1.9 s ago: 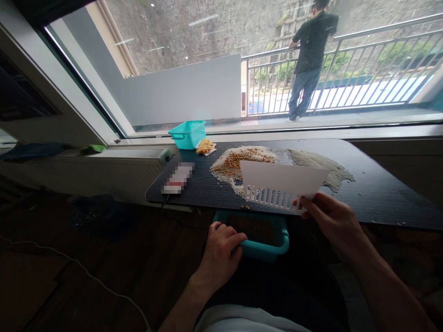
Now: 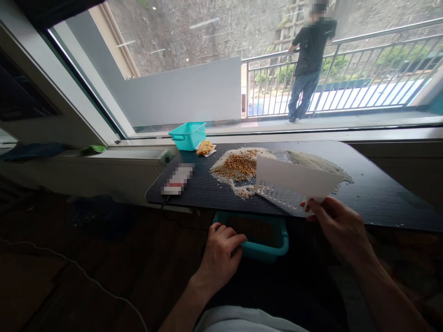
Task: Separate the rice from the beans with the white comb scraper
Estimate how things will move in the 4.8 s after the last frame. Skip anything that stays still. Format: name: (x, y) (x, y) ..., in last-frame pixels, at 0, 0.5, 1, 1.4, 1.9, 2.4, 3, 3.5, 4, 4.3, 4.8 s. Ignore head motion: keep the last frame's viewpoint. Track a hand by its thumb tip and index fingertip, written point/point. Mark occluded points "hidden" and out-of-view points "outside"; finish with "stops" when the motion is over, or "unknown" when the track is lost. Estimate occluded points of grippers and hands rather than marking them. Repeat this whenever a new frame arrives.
white comb scraper: (293, 184) (284, 181) (279, 182) (276, 184) (258, 190) (267, 192) (306, 184) (272, 176) (268, 176) (273, 177) (272, 179)
right hand: (305, 198)/(305, 202) (296, 194)/(297, 198) (291, 193)/(292, 198) (290, 193)/(292, 199) (275, 199)/(278, 204) (281, 205)/(283, 210) (314, 198)/(316, 203) (284, 187)/(287, 193) (283, 185)/(287, 193) (286, 188)/(289, 195) (287, 190)/(291, 198)

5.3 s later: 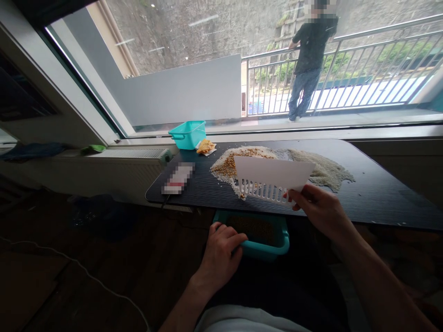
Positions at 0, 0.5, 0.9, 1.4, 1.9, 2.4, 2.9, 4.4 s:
white comb scraper: (271, 180) (275, 182) (280, 187) (263, 187) (263, 190) (304, 178) (297, 174) (295, 176)
right hand: (286, 189)/(289, 197) (290, 193)/(294, 200) (296, 198)/(298, 202) (279, 197)/(281, 202) (280, 201)/(283, 208) (314, 192)/(314, 196) (308, 188)/(307, 192) (307, 188)/(308, 194)

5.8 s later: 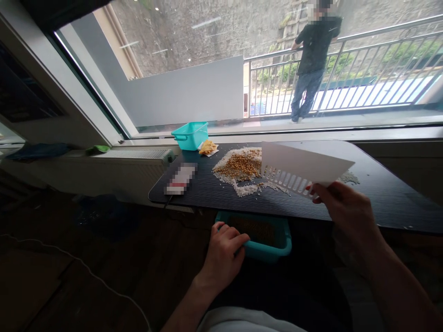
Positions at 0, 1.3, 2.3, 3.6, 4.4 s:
white comb scraper: (302, 170) (291, 178) (286, 181) (289, 189) (276, 194)
right hand: (309, 185)/(308, 187) (305, 189)/(305, 193) (301, 190)/(303, 195) (305, 199)/(308, 204) (290, 207)/(292, 212)

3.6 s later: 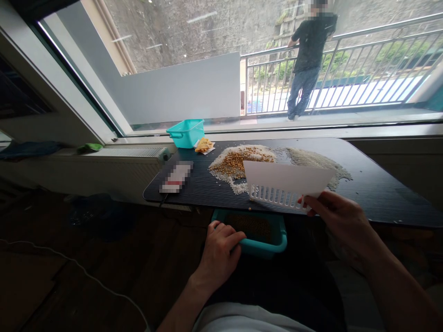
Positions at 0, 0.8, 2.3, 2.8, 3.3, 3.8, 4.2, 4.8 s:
white comb scraper: (285, 186) (272, 191) (257, 184) (290, 177) (322, 168) (332, 164) (297, 158) (286, 165)
right hand: (301, 195)/(303, 201) (286, 204)/(288, 209) (266, 201)/(265, 197) (294, 195)/(297, 196) (323, 184)/(330, 188) (334, 178)/(340, 183) (303, 172)/(304, 175) (295, 177)/(294, 179)

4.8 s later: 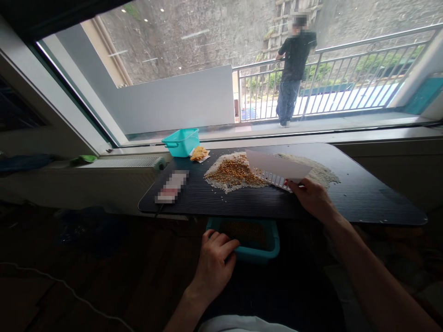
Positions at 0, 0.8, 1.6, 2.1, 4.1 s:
white comb scraper: (278, 171) (283, 168) (318, 186) (332, 195) hidden
teal plastic basin with beans: (243, 241) (256, 244) (280, 251) (280, 250) (246, 243)
left hand: (230, 248)/(241, 246) (241, 247)/(253, 245) (262, 255)/(273, 257) (261, 256)/(273, 258) (231, 250)/(242, 250)
right hand: (286, 182)/(286, 184) (289, 182)/(288, 182) (329, 200)/(336, 209) (343, 212)/(353, 223) unknown

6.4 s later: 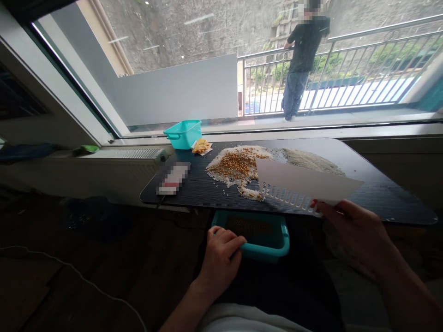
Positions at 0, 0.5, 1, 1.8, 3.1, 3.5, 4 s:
white comb scraper: hidden hidden (296, 189) (304, 192) (298, 197) (292, 196) (290, 198)

